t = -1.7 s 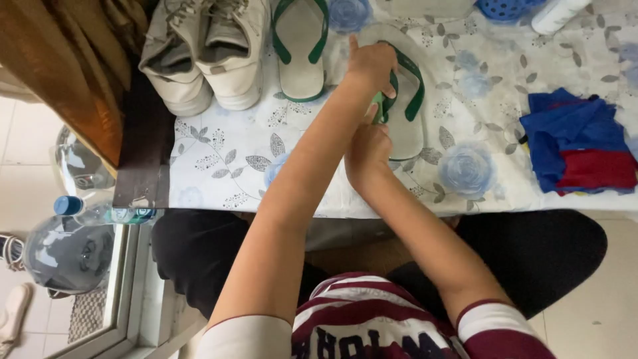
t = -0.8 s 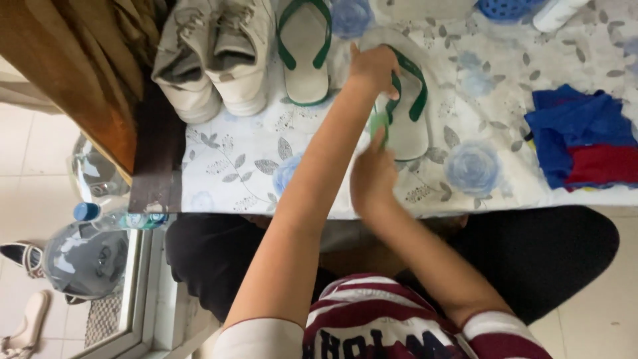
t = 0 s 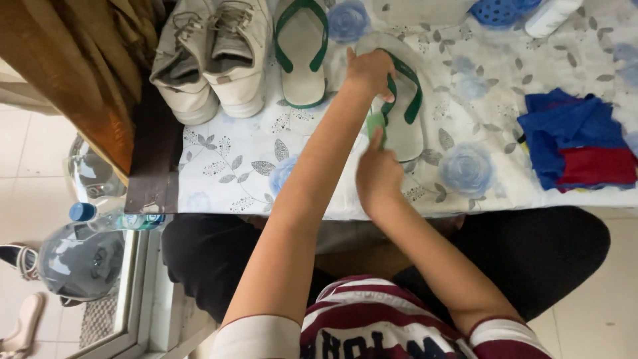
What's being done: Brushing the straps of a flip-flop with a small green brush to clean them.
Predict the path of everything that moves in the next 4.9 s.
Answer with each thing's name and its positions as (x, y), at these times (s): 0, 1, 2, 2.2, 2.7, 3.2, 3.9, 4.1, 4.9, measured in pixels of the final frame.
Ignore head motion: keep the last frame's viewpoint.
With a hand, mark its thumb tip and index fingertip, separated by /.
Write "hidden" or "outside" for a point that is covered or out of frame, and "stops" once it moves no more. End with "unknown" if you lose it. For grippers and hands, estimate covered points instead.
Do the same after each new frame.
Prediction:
small green brush: (376, 127) (408, 135) (425, 117) (430, 115) (447, 44) (421, 8) outside (440, 18) (401, 123)
left hand: (383, 103)/(391, 80) (384, 167)/(386, 138) (418, 170)/(372, 121) (411, 166)/(364, 118) (395, 183)/(369, 132) (395, 179)/(364, 131) (393, 178)/(369, 135) (395, 181)/(359, 135) (394, 184)/(361, 147)
right hand: (372, 153)/(383, 130) (422, 162)/(415, 147) (436, 135)/(438, 115) (439, 132)/(439, 123) (456, 68)/(459, 50) (444, 6)/(449, 5) (463, 16)/(462, 10) (455, 50)/(452, 34) (412, 151)/(410, 140)

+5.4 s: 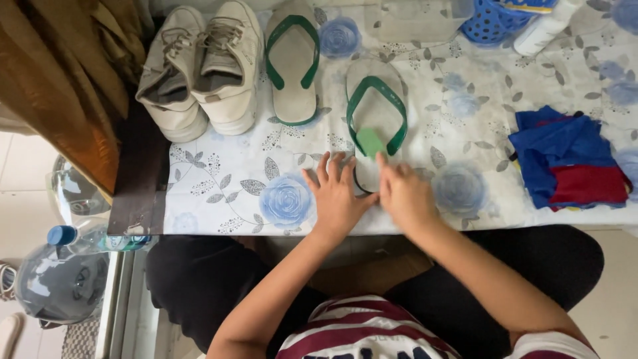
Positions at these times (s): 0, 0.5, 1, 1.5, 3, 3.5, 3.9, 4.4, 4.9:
small green brush: (372, 144) (392, 138) (378, 132) (384, 160) (363, 127) (377, 124) (393, 120) (384, 154) (372, 178)
right hand: (383, 176)/(379, 156) (401, 171)/(398, 145) (389, 164)/(385, 140) (410, 188)/(392, 168) (377, 156)/(368, 133) (390, 156)/(384, 132) (393, 160)/(398, 126) (384, 195)/(388, 160) (381, 221)/(377, 182)

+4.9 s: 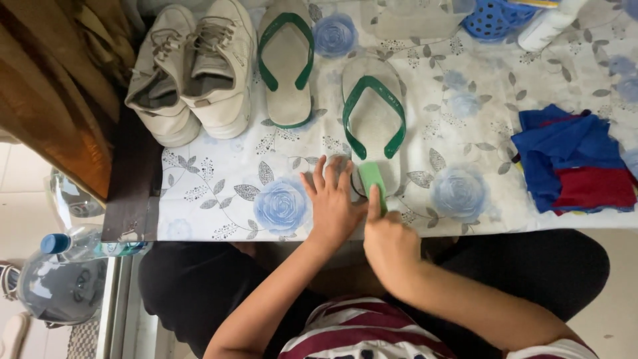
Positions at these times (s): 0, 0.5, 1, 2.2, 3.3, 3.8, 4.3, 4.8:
small green brush: (372, 181) (383, 153) (383, 131) (394, 150) (372, 173) (375, 169) (394, 142) (387, 162)
right hand: (381, 225)/(376, 185) (384, 195)/(388, 154) (384, 180)/(390, 136) (393, 192)/(398, 151) (385, 220)/(377, 176) (389, 216)/(379, 173) (403, 181)/(398, 144) (412, 164)/(415, 162)

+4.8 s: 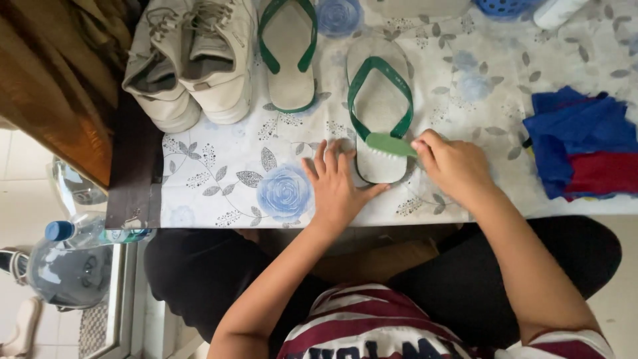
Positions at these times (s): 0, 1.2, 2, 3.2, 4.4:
small green brush: (393, 146) (383, 158) (403, 141) (385, 140) (392, 141)
left hand: (391, 191)/(354, 153) (383, 190)/(355, 154) (384, 190)/(356, 152) (382, 186)/(355, 151) (385, 177)/(351, 148)
right hand: (419, 147)/(422, 145) (404, 145)/(417, 162) (416, 130)/(440, 149) (398, 129)/(417, 140) (406, 133)/(420, 150)

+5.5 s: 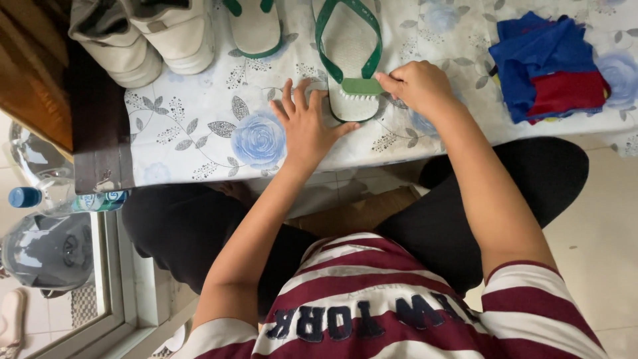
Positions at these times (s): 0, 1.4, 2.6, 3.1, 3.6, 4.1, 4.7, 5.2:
small green brush: (364, 88) (367, 89) (352, 95) (365, 71) (348, 105) (359, 84) (357, 114) (374, 88)
left hand: (362, 124)/(324, 96) (357, 134)/(323, 94) (361, 132)/(323, 97) (359, 133)/(323, 93) (359, 135)/(317, 78) (360, 135)/(317, 82) (357, 136)/(307, 75) (358, 135)/(313, 78)
right hand: (378, 77)/(395, 99) (382, 74)/(405, 80) (365, 80)/(384, 89) (380, 57)/(401, 70) (361, 89)/(383, 97) (375, 72)/(399, 86) (371, 99)/(392, 108) (388, 74)/(410, 91)

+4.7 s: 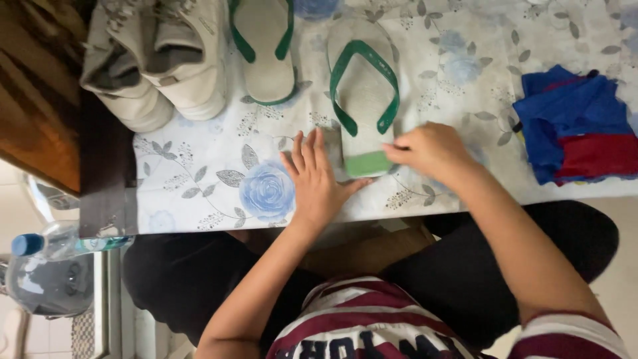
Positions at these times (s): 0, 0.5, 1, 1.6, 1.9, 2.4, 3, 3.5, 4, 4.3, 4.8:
small green brush: (370, 163) (387, 138) (369, 164) (392, 126) (389, 155) (392, 124) (386, 160) (390, 125) (366, 148) (382, 134) (375, 169)
left hand: (369, 186)/(320, 127) (370, 185)/(327, 129) (369, 185)/(325, 130) (371, 186)/(329, 130) (370, 187)/(325, 130) (371, 186)/(328, 132) (372, 186)/(329, 135) (369, 187)/(331, 134) (369, 187)/(333, 135) (371, 185)/(334, 135) (365, 184)/(334, 140)
right hand: (384, 150)/(406, 158) (402, 126)/(425, 142) (383, 146)/(410, 165) (408, 115)/(429, 129) (403, 144)/(422, 154) (408, 114)/(425, 129) (401, 148)/(419, 157) (405, 117)/(425, 129) (379, 135)/(399, 149) (399, 122)/(413, 135) (388, 152)/(410, 163)

